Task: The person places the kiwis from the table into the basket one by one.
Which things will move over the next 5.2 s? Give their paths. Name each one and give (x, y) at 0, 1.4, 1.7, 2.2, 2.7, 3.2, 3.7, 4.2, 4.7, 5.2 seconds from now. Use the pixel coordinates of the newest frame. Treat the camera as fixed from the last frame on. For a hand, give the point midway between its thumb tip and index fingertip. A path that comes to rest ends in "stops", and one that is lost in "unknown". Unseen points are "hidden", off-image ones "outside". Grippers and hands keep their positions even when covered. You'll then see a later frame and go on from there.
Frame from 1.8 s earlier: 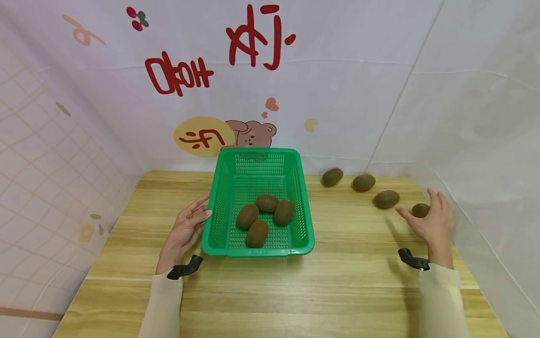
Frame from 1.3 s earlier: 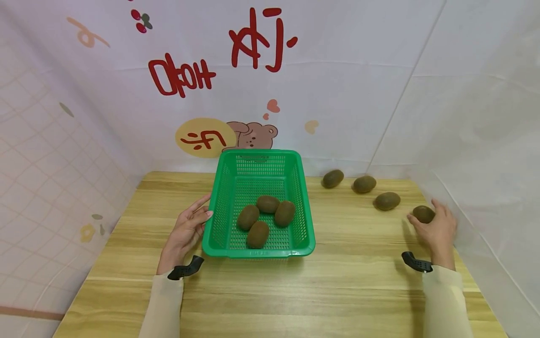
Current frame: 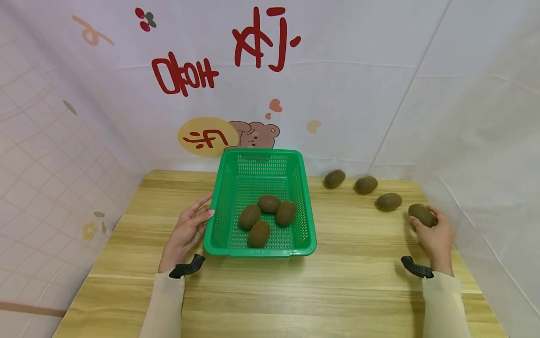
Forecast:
brown kiwi: (421, 215) (390, 204) (385, 201) (370, 196) (353, 192) (329, 194) (308, 201) (296, 211) (288, 233) (288, 233)
right hand: (425, 211) (395, 200) (388, 197) (372, 193) (354, 189) (329, 192) (306, 198) (295, 207) (303, 205) (317, 202)

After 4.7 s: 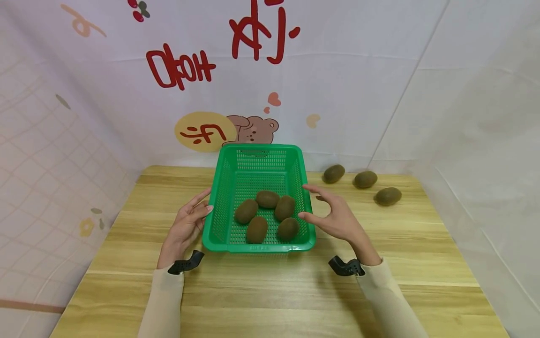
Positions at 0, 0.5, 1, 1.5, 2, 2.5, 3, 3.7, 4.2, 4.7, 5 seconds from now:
brown kiwi: (388, 196) (388, 196) (388, 196) (388, 196) (388, 196) (388, 196) (390, 196) (388, 196) (387, 196) (379, 193) (367, 189)
right hand: (303, 201) (316, 198) (332, 194) (353, 188) (372, 187) (384, 187) (389, 189) (390, 192) (388, 192) (380, 189) (368, 187)

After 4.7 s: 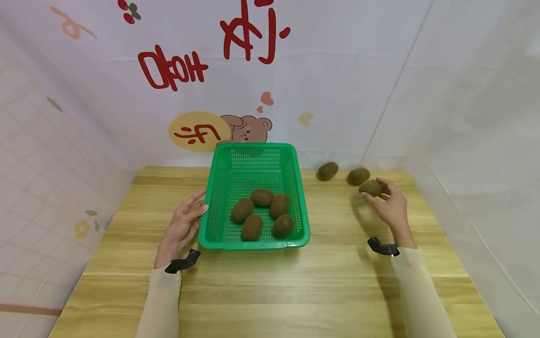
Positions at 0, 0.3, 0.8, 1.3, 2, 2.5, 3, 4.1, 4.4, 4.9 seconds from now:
brown kiwi: (370, 189) (359, 185) (339, 180) (319, 176) (295, 170) (277, 175) stops
right hand: (372, 185) (360, 183) (339, 178) (318, 175) (293, 168) (289, 170) (302, 167) (340, 167) (347, 169) (357, 171)

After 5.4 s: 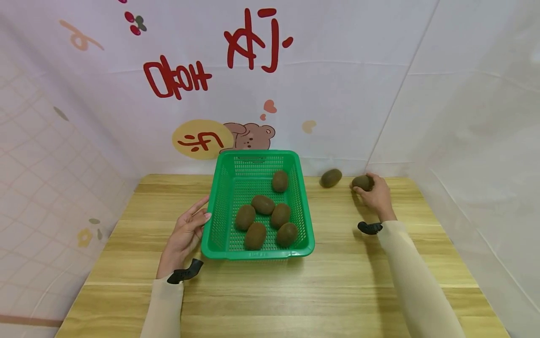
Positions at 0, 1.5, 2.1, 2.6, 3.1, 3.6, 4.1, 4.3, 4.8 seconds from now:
brown kiwi: (363, 183) (350, 175) (334, 172) (319, 171) (303, 171) (292, 176) (279, 195) stops
right hand: (364, 181) (350, 175) (334, 171) (318, 170) (301, 172) (293, 173) (299, 173) (303, 172) (317, 172)

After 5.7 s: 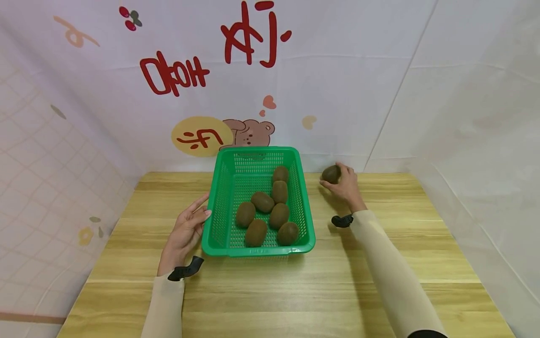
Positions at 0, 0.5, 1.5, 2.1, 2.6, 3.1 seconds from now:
brown kiwi: (332, 174) (331, 174) (328, 174) (325, 169) (318, 165) (311, 160)
right hand: (331, 172) (333, 172) (330, 172) (325, 168) (318, 163) (307, 159)

